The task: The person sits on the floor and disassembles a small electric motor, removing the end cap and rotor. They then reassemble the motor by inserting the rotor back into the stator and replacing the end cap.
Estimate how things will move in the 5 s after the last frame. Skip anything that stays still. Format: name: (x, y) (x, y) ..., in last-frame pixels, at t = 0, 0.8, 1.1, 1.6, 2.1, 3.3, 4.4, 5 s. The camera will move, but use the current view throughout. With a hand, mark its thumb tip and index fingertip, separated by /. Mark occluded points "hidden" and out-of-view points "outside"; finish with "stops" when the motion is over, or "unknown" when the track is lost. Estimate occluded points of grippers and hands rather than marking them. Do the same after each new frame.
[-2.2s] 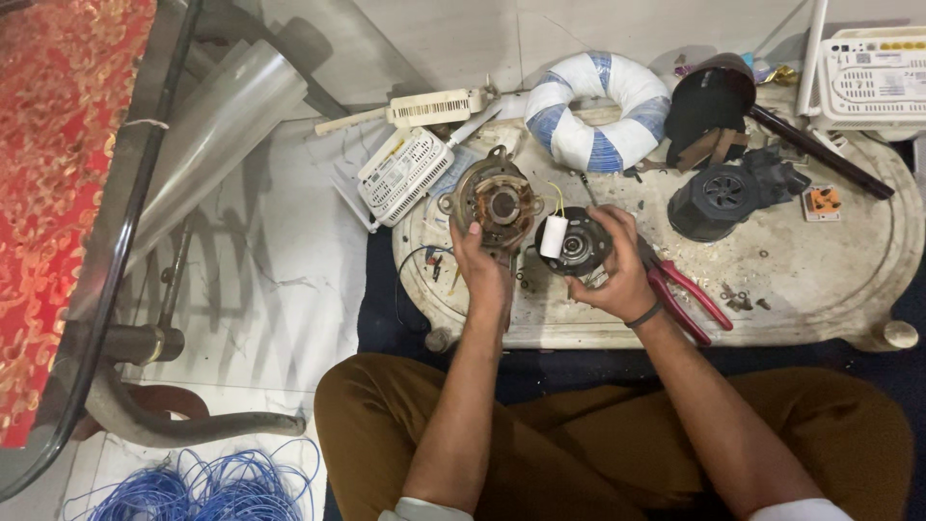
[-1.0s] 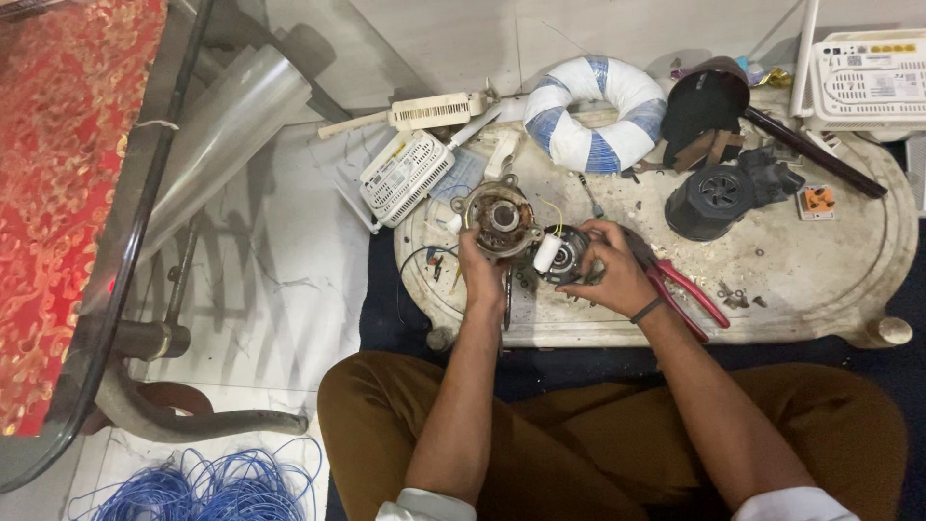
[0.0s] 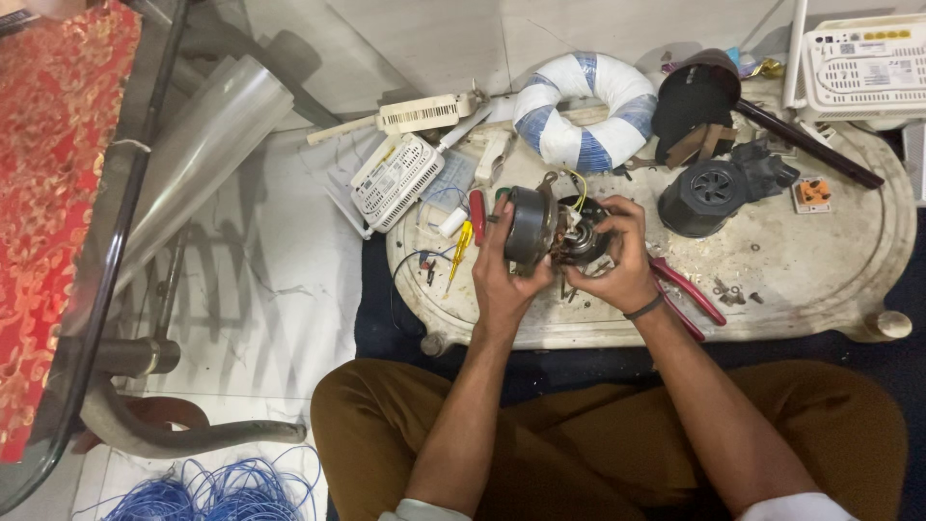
motor body with copper windings and white capacitor: (531, 226) (538, 227) (540, 227) (538, 226) (507, 219) (547, 224) (513, 218) (534, 221)
left hand: (552, 249)/(509, 203) (551, 263)/(528, 207) (553, 261)/(528, 208) (553, 257)/(522, 207) (518, 241)/(483, 202) (565, 254)/(523, 202) (529, 233)/(488, 192) (558, 248)/(506, 195)
right hand: (565, 265)/(598, 223) (558, 270)/(593, 230) (559, 274)/(598, 222) (558, 270)/(595, 237) (556, 267)/(605, 209) (595, 226)/(593, 205) (564, 272)/(591, 189) (591, 273)/(596, 194)

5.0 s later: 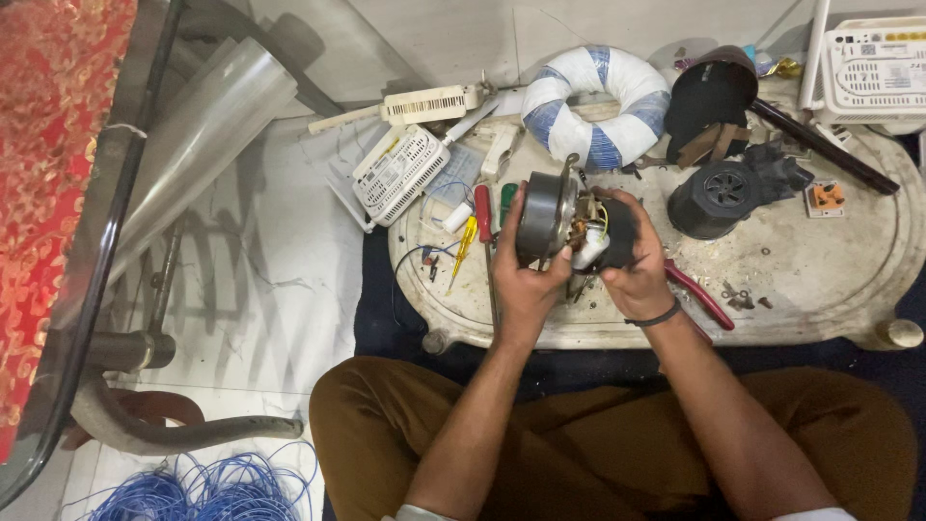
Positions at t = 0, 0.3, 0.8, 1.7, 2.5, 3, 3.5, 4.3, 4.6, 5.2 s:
motor body with copper windings and white capacitor: (547, 217) (554, 217) (566, 221) (562, 222) (569, 227) (556, 222) (558, 218) (542, 217) stops
black round motor end cap: (612, 233) (618, 235) (624, 237) (631, 235) (626, 231) (617, 228) (614, 225) (595, 224) (585, 232) (571, 233)
left hand: (571, 246)/(519, 190) (576, 250)/(530, 192) (579, 258)/(543, 198) (576, 254)/(551, 198) (578, 261)/(550, 208) (573, 254)/(534, 198) (578, 254)/(535, 194) (558, 238)/(517, 193) (542, 237)/(524, 206) (516, 240)/(544, 224)
right hand: (605, 273)/(611, 191) (617, 270)/(611, 191) (642, 264)/(612, 191) (675, 242)/(611, 193) (624, 267)/(624, 188) (593, 274)/(625, 188) (587, 275)/(630, 191) (563, 270)/(625, 188) (544, 274)/(598, 193) (536, 279)/(595, 203)

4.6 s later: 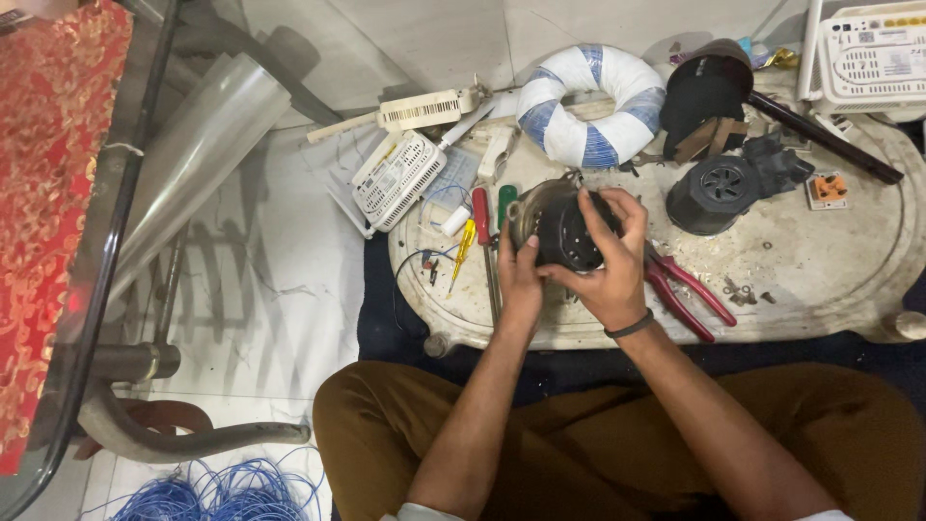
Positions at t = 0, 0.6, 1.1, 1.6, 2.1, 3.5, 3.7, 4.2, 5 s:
black round motor end cap: (574, 233) (560, 234) (557, 239) (557, 237) (551, 233) (550, 228) (539, 234) (534, 248) (549, 239)
left hand: (534, 239)/(517, 208) (510, 242)/(538, 226) (522, 243)/(552, 227) (524, 242)/(548, 226) (504, 255)/(529, 212) (519, 237)/(537, 221) (504, 237)/(524, 210) (516, 230)/(531, 212) (503, 246)/(527, 219)
right hand: (536, 276)/(585, 193) (527, 281)/(582, 204) (524, 285)/(561, 208) (525, 284)/(563, 204) (534, 284)/(548, 202) (529, 275)/(562, 194) (532, 285)/(567, 192) (522, 300)/(554, 207) (533, 281)/(559, 197)

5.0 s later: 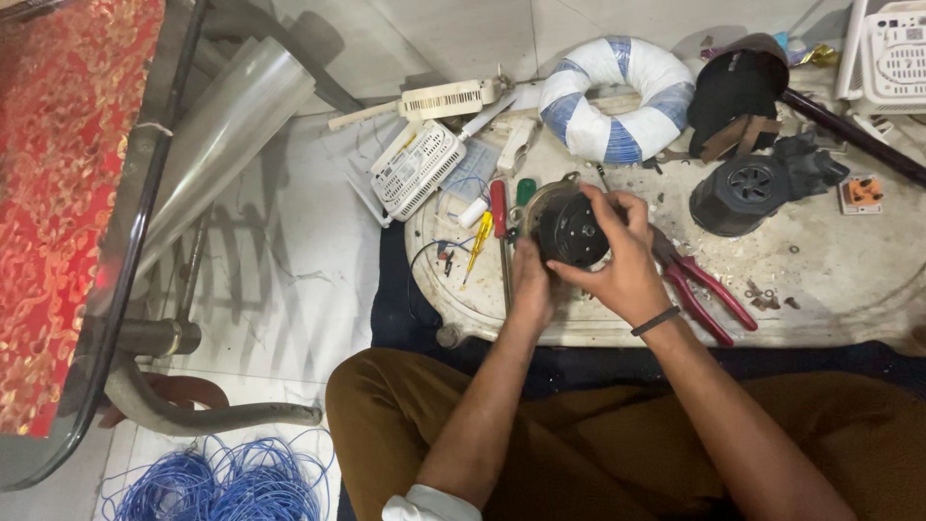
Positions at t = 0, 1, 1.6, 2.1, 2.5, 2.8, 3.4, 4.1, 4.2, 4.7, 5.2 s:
motor body with copper windings and white capacitor: (556, 220) (558, 230) (555, 229) (549, 226) (552, 230) (548, 231) (548, 226) (541, 228) (539, 227) (532, 222) (530, 222)
black round motor end cap: (572, 229) (556, 227) (555, 224) (552, 220) (556, 225) (554, 227) (555, 258) (624, 224) (633, 217) (610, 243) (607, 247)
red-handled pliers: (693, 279) (670, 274) (651, 203) (550, 266) (547, 267) (543, 264) (601, 240) (677, 221) (686, 217) (651, 239) (654, 237)
left hand: (524, 235)/(549, 210) (509, 233)/(556, 222) (507, 233)/(553, 224) (482, 234)/(531, 204) (493, 228)/(531, 207) (494, 227)/(535, 206) (489, 234)/(551, 219) (485, 234)/(534, 210) (481, 237)/(531, 207) (490, 231)/(524, 206) (491, 228)/(522, 204)
right hand: (553, 271)/(584, 187) (661, 311)/(703, 238) (647, 247)/(674, 191) (570, 291)/(576, 237) (565, 293)/(570, 241) (557, 290)/(571, 236) (576, 272)/(586, 247) (656, 229)/(647, 219) (668, 220)/(660, 215) (633, 240)/(639, 250) (639, 244)/(652, 232)

